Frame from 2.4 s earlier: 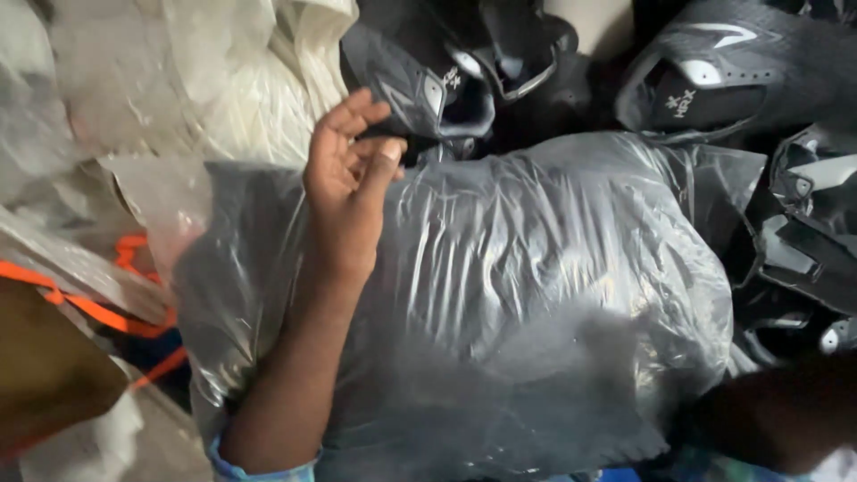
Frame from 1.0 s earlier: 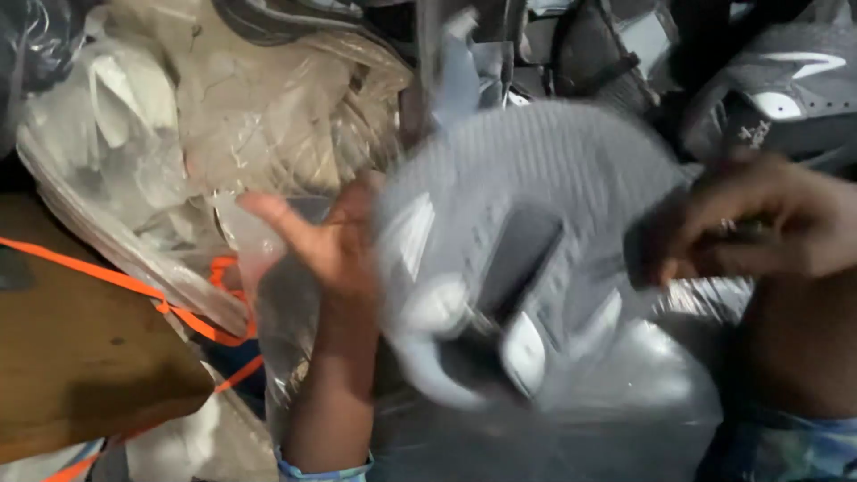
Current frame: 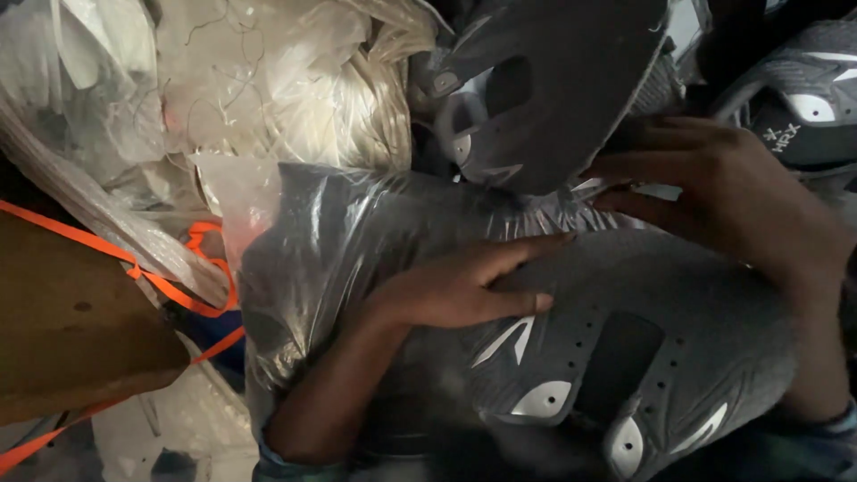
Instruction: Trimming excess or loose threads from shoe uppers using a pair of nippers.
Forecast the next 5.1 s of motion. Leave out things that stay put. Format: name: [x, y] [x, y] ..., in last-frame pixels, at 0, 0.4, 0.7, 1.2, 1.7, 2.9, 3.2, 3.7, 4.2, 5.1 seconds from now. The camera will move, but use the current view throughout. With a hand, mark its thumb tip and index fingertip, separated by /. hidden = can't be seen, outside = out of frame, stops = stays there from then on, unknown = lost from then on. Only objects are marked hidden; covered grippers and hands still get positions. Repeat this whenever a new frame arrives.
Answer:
metal thread nippers: [596, 191] [605, 193] [576, 210] [587, 197] [654, 91] [635, 275] [638, 243] [646, 265] [597, 260] [581, 265]
grey knit shoe upper: [629, 348] [624, 353] [622, 359] [616, 409] [603, 406] [527, 228] [545, 243] [526, 239] stops
grey knit shoe upper: [549, 87] [549, 87] [549, 87] [549, 87] [597, 65] [657, 51] stops
left hand: [545, 304]/[565, 239] [542, 301]/[564, 243] [538, 304]/[560, 249] [548, 350]/[595, 305] [548, 354]/[582, 319] [473, 161]/[449, 83] [512, 196]/[528, 133] [583, 291]/[586, 262] [571, 237]/[564, 226] [506, 308]/[501, 250]
right hand: [620, 214]/[602, 179] [611, 217]/[600, 183] [593, 232]/[574, 189] [599, 231]/[589, 195] [655, 97]/[670, 41] [653, 269]/[638, 180] [626, 271]/[631, 224] [630, 283]/[628, 265] [602, 282]/[596, 238] [590, 289]/[592, 267]

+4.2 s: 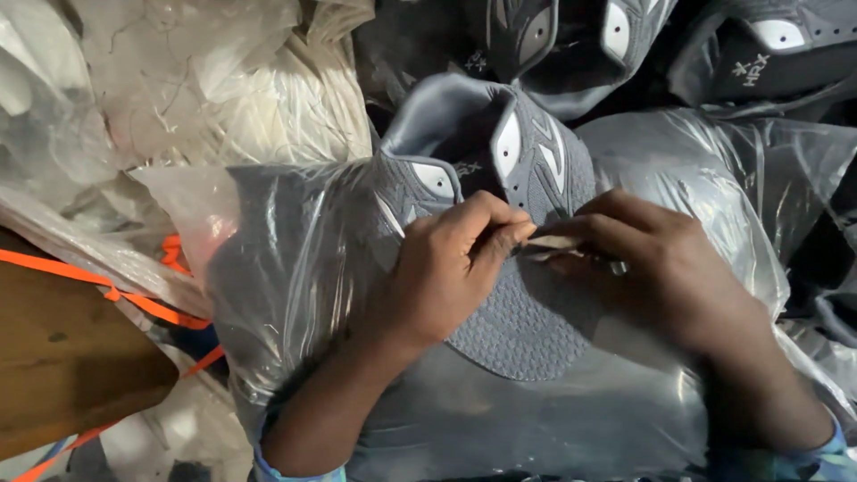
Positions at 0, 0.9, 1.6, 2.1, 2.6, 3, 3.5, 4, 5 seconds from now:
metal thread nippers: [562, 246] [549, 250] [502, 259] [517, 253] [523, 234] [521, 234] [715, 172] [713, 146] [686, 139]
grey knit shoe upper: [489, 228] [489, 227] [500, 219] [510, 219] [509, 210] [506, 213] [478, 221] [501, 178] [513, 212]
left hand: [526, 229]/[518, 217] [469, 312]/[457, 251] [482, 269]/[462, 260] [394, 199]/[346, 211] [446, 244]/[419, 248] [381, 228]/[363, 147] [372, 199]/[389, 140] [500, 284]/[491, 253] [517, 317]/[552, 276]
right hand: [570, 269]/[559, 223] [561, 275]/[562, 252] [534, 274]/[534, 246] [539, 277]/[540, 243] [530, 254]/[537, 224] [531, 252]/[533, 222] [824, 116]/[797, 93] [646, 150]/[670, 48] [614, 162]/[615, 122]

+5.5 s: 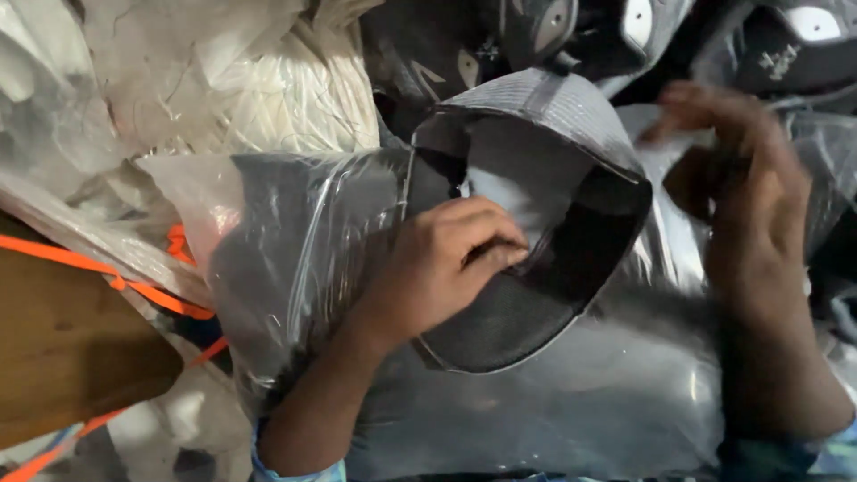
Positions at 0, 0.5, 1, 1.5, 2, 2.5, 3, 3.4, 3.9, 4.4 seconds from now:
metal thread nippers: [723, 167] [540, 246] [544, 254] [535, 231] [521, 248] [522, 249] [523, 244] [523, 245] [682, 149] [631, 171]
grey knit shoe upper: [525, 221] [519, 214] [518, 216] [541, 220] [540, 221] [543, 220] [538, 216] [538, 216] [455, 126] [476, 118]
left hand: [526, 251]/[523, 237] [511, 230]/[507, 222] [341, 150]/[314, 128] [469, 251]/[461, 247] [490, 251]/[489, 243] [491, 258]/[485, 244] [462, 214]/[412, 183] [314, 115]/[239, 71] [341, 133]/[348, 132] [376, 205]/[413, 167]
right hand: [736, 154]/[682, 103] [547, 271]/[564, 240] [555, 265]/[566, 244] [541, 251]/[551, 220] [524, 272]/[551, 245] [525, 271]/[550, 245] [531, 259]/[554, 239] [529, 258]/[556, 238] [617, 151]/[661, 92] [602, 189]/[601, 116]

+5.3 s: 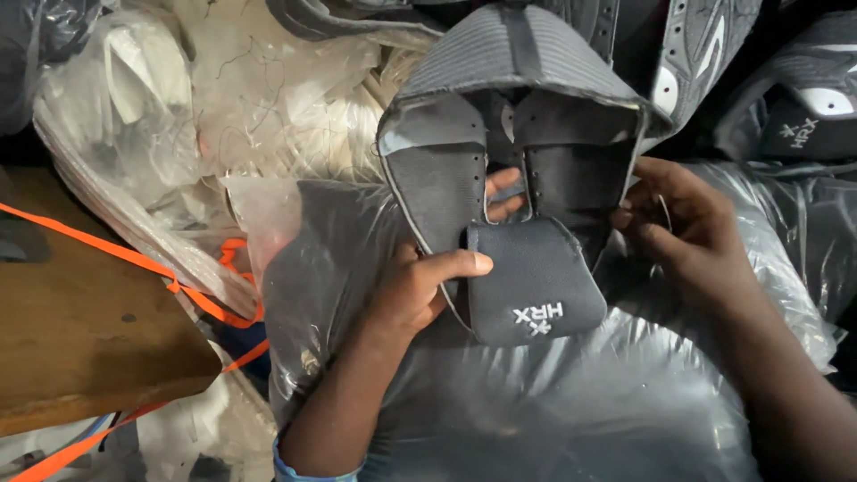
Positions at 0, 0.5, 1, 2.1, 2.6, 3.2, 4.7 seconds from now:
metal thread nippers: [659, 214] [671, 204] [656, 247] [688, 208] hidden hidden hidden
grey knit shoe upper: [516, 181] [488, 180] [483, 186] [491, 148] [618, 153] hidden hidden
grey knit shoe upper: [659, 47] [659, 47] [659, 47] [659, 47] [659, 47] [659, 47] [492, 275]
left hand: [478, 267]/[489, 168] [458, 223]/[486, 170] [460, 235]/[476, 171] [429, 203]/[390, 123] [466, 204]/[454, 153] [488, 214]/[495, 163] [386, 447]/[398, 387]
right hand: [643, 233]/[631, 171] [631, 205]/[668, 140] [634, 254]/[625, 196] [678, 178]/[670, 131] [717, 205]/[712, 170] outside [604, 114]/[593, 48]

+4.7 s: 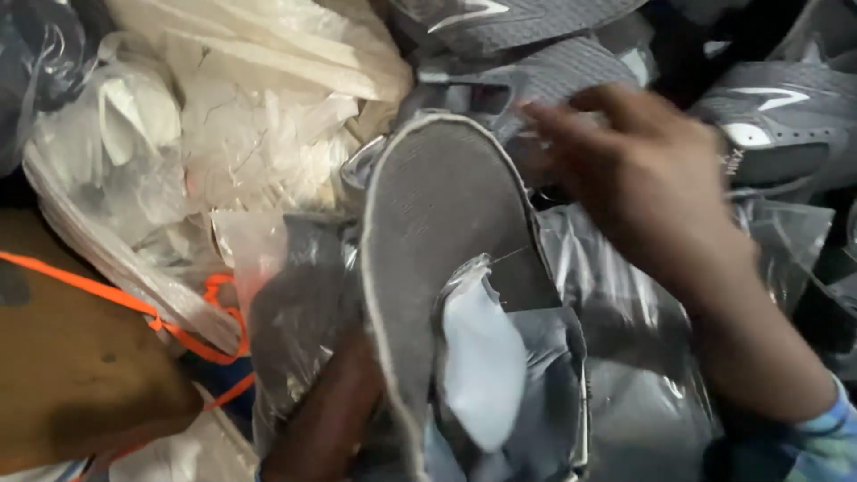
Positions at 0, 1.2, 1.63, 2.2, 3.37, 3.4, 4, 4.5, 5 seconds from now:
metal thread nippers: hidden [566, 270] [582, 278] [557, 254] hidden hidden [595, 261] [577, 255] [570, 222]
grey knit shoe upper: [469, 308] hidden hidden hidden [667, 247] [687, 251] [483, 220] [467, 254] [450, 260]
right hand: [551, 164]/[538, 114] [553, 282]/[530, 243] [553, 289]/[535, 258] [546, 276]/[533, 244] [694, 202]/[670, 179] [689, 214]/[654, 197] [593, 276]/[585, 264] [559, 280]/[552, 256] [553, 271]/[547, 219]

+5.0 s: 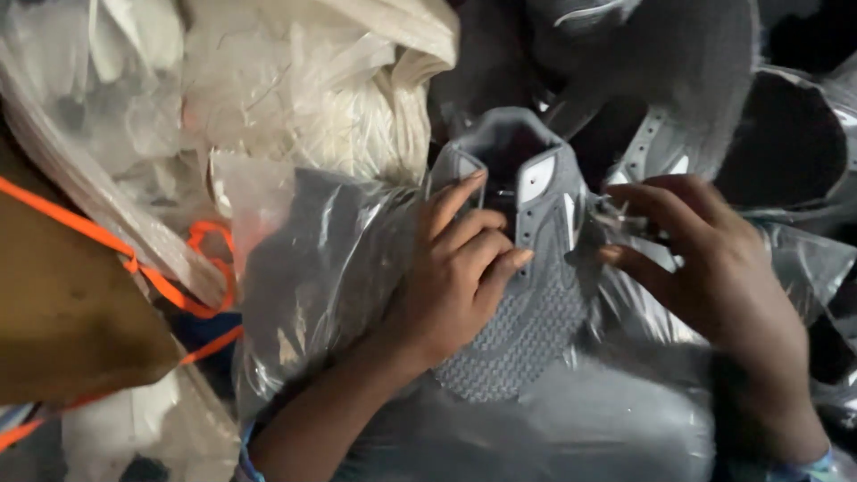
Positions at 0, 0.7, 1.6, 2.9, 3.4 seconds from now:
metal thread nippers: [627, 222] [596, 312] [541, 293] [500, 288] [498, 287]
grey knit shoe upper: [509, 254] [519, 256] [530, 261] [512, 262] [517, 262]
left hand: [525, 252]/[504, 253] [543, 272]/[516, 266] [507, 245]/[494, 253] [464, 292]/[452, 282] [487, 312]/[475, 297]
right hand: [596, 273]/[600, 215] [602, 338]/[586, 298] [572, 315]/[563, 280] [522, 313]/[522, 274] [523, 305]/[525, 278]

